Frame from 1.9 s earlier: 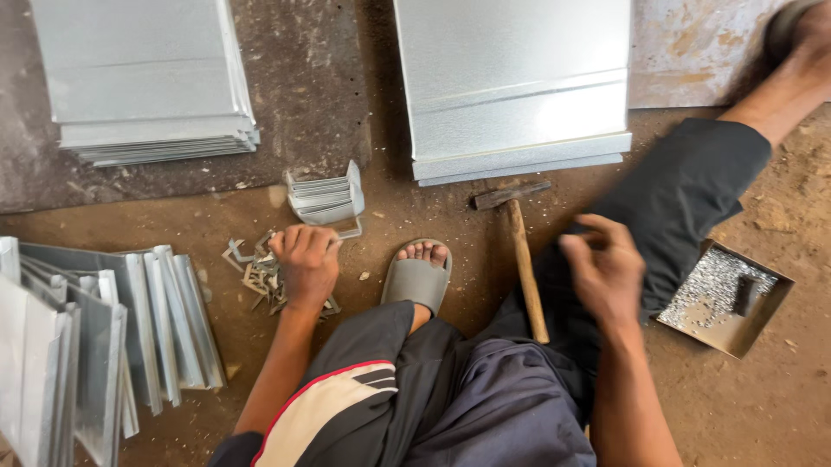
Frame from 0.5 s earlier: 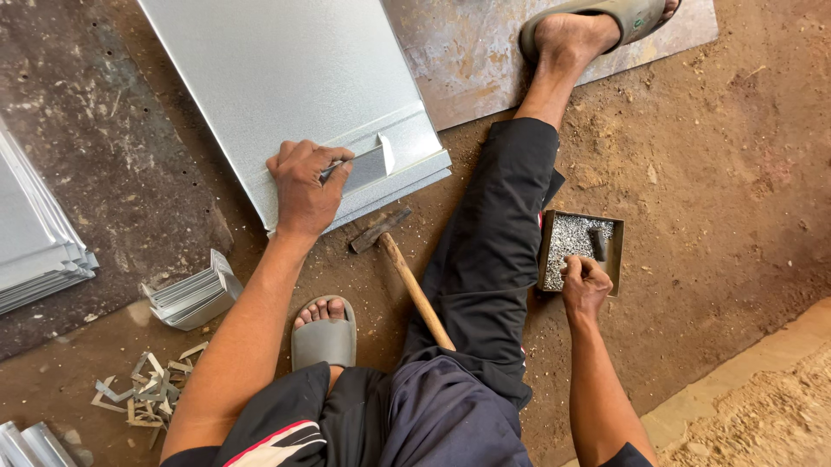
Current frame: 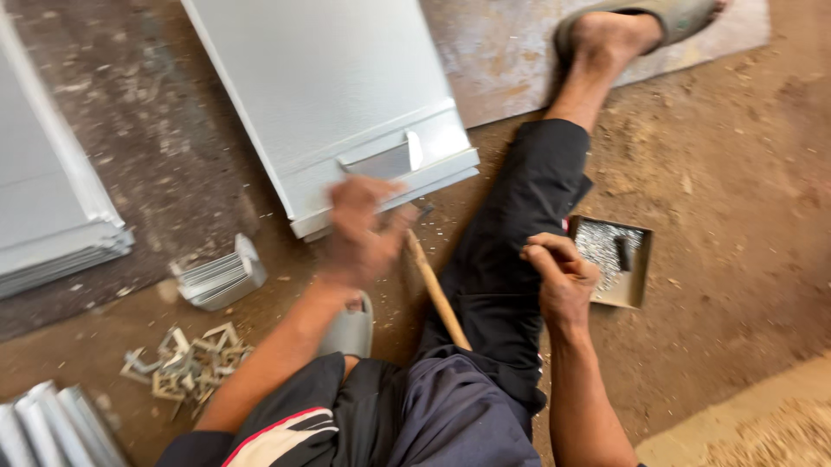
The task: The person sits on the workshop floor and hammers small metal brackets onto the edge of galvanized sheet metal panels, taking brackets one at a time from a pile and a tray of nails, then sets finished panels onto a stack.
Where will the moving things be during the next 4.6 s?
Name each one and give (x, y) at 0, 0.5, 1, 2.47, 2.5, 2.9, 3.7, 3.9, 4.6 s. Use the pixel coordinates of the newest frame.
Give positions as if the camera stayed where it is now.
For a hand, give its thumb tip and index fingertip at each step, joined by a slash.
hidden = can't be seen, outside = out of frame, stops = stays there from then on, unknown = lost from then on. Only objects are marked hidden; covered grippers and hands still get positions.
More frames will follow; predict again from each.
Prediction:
wooden-handled hammer: (428, 275) (428, 275) (428, 275) (428, 275) (428, 275) (428, 275) (440, 271) (455, 268) (444, 218)
galvanized sheet metal panel: (338, 104) (338, 104) (338, 104) (328, 106) (326, 108) (330, 111) (322, 120) stops
bent metal handle bracket: (383, 160) (373, 150) (372, 155) (367, 158) (364, 159) (367, 156) (364, 171) stops
left hand: (408, 213)/(397, 192) (417, 200)/(402, 141) (411, 206)/(402, 150) (379, 182)/(385, 139) (378, 184)/(383, 140) (380, 189)/(382, 132) (382, 203)/(386, 153) (390, 201)/(381, 149) (414, 200)/(381, 150)
right hand: (533, 246)/(534, 238) (437, 241)/(434, 237) (433, 246)/(431, 244) (429, 208)/(430, 196) (426, 209)/(428, 196) (414, 208)/(414, 206) (435, 298)/(445, 292) (463, 310)/(460, 299) (455, 247)/(456, 276)

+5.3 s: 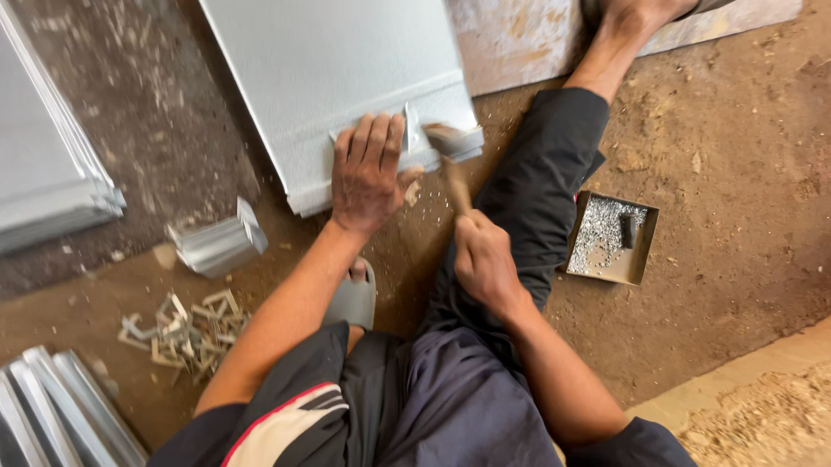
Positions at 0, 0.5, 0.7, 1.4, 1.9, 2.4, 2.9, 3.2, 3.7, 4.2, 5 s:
wooden-handled hammer: (457, 189) (501, 198) (446, 179) (443, 175) (469, 201) (461, 170) (472, 208) (422, 242) (429, 249) stops
left hand: (426, 168)/(397, 117) (420, 172)/(397, 116) (422, 169)/(395, 115) (423, 168)/(393, 116) (425, 169)/(393, 116) (383, 134)/(392, 74) (381, 138)/(391, 80) (386, 147)/(394, 100) (388, 147)/(381, 138) (395, 147)/(388, 122) (408, 186)/(392, 118)
right hand: (462, 221)/(466, 242) (480, 234)/(462, 251) (453, 219)/(449, 243) (448, 214)/(451, 237) (472, 214)/(455, 247) (458, 178)/(450, 211) (469, 220)/(469, 250) (423, 259)/(442, 263) (596, 229)/(609, 211) (630, 241)/(631, 236) (471, 215)/(468, 211)

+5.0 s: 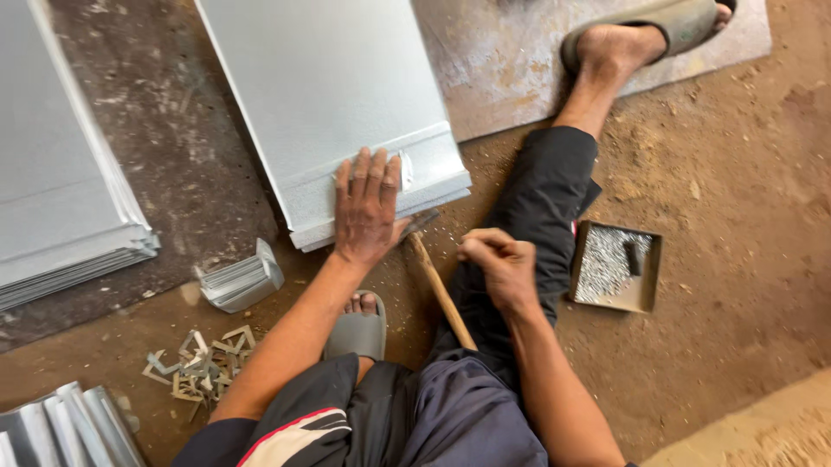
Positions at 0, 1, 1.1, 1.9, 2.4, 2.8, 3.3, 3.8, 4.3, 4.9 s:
wooden-handled hammer: (435, 279) (435, 279) (435, 279) (477, 283) (451, 213) (438, 201) (469, 223) (446, 207) (508, 261) (493, 271)
galvanized sheet metal panel: (335, 110) (350, 114) (352, 108) (323, 123) stops
bent metal handle bracket: (377, 176) (370, 147) (368, 139) (384, 183) stops
left hand: (411, 222)/(393, 161) (397, 194)/(383, 113) (396, 201)/(377, 105) (391, 214)/(395, 164) (392, 212)/(395, 166) (387, 209)/(395, 167) stops
right hand: (470, 246)/(468, 243) (419, 185)/(417, 173) (416, 172)/(415, 166) (482, 306)/(469, 312) (463, 240)/(464, 269) (452, 240)/(459, 263) (483, 241)/(460, 282) (447, 251)/(448, 268) (472, 277)/(467, 298) (495, 282)/(494, 315)

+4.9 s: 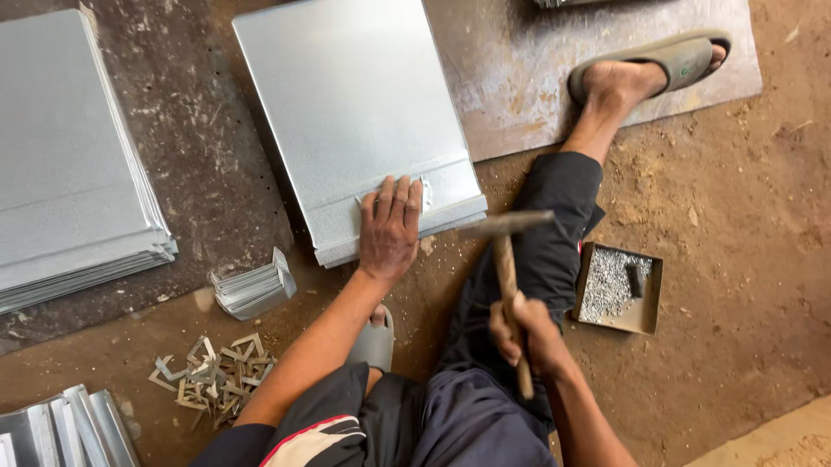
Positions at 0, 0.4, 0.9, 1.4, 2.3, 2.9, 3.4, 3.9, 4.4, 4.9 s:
wooden-handled hammer: (508, 285) (470, 292) (470, 292) (470, 292) (470, 292) (470, 292) (470, 292) (465, 293) (454, 236) (451, 234)
galvanized sheet metal panel: (360, 126) (360, 126) (360, 126) (360, 126) (420, 129) (426, 140) (412, 140) (411, 148) stops
left hand: (407, 220)/(414, 181) (404, 221)/(418, 182) (427, 215)/(433, 171) (384, 248)/(384, 217) (397, 225)/(402, 211) (406, 226)/(410, 208) (407, 229)/(409, 215) (433, 165)/(429, 161) (434, 182)/(433, 176) (431, 182)/(432, 178)
right hand: (507, 297)/(505, 330) (504, 270)/(512, 252) (592, 283)/(599, 286) (630, 275)/(618, 278) (430, 242)/(430, 239) (445, 232)/(452, 211) (457, 225)/(453, 210) (465, 317)/(466, 320) (473, 269)/(483, 288) (465, 268)/(479, 284)

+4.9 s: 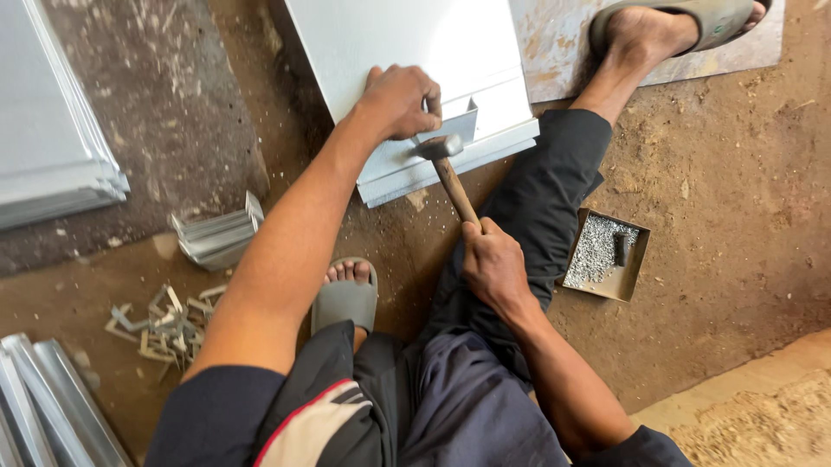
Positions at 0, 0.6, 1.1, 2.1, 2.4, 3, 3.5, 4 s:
wooden-handled hammer: (456, 192) (455, 187) (504, 233) (480, 257) (460, 250) (463, 263) stops
galvanized sheet metal panel: (413, 86) (413, 86) (413, 86) (413, 86) (413, 86) (413, 86) (415, 68) (460, 65)
bent metal handle bracket: (449, 127) (449, 127) (449, 127) (449, 127) (449, 127) (449, 127) (449, 127) (479, 85)
left hand: (430, 129)/(431, 125) (430, 130)/(432, 122) (434, 131)/(433, 122) (432, 129)/(433, 112) (433, 129)/(431, 113) (436, 129)/(433, 111) (407, 195)/(417, 166) (425, 179)/(425, 134)
right hand: (464, 230)/(475, 247) (466, 227)/(463, 250) (478, 239)/(470, 255) (469, 281)/(473, 305) (452, 247)/(470, 245) (593, 255)/(600, 261) (503, 235)/(505, 228) (419, 162)/(421, 153)

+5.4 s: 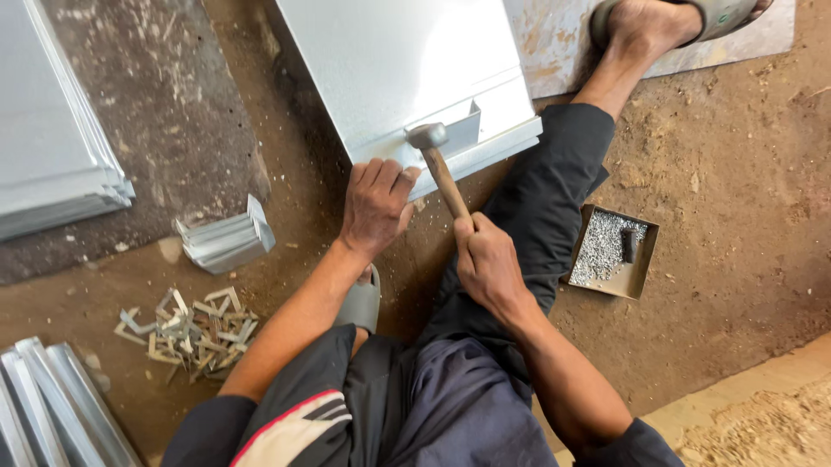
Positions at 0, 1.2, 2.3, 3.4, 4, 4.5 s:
wooden-handled hammer: (447, 185) (448, 184) (472, 246) (435, 273) (432, 257) (439, 273)
left hand: (408, 200)/(415, 171) (414, 198)/(413, 170) (413, 182)/(410, 164) (426, 205)/(430, 211) (412, 236)/(420, 200) (448, 293)/(464, 249)
right hand: (459, 230)/(468, 252) (454, 230)/(459, 248) (462, 281)/(476, 308) (448, 292)/(473, 327) (428, 302)/(448, 312) (400, 282)/(393, 259)

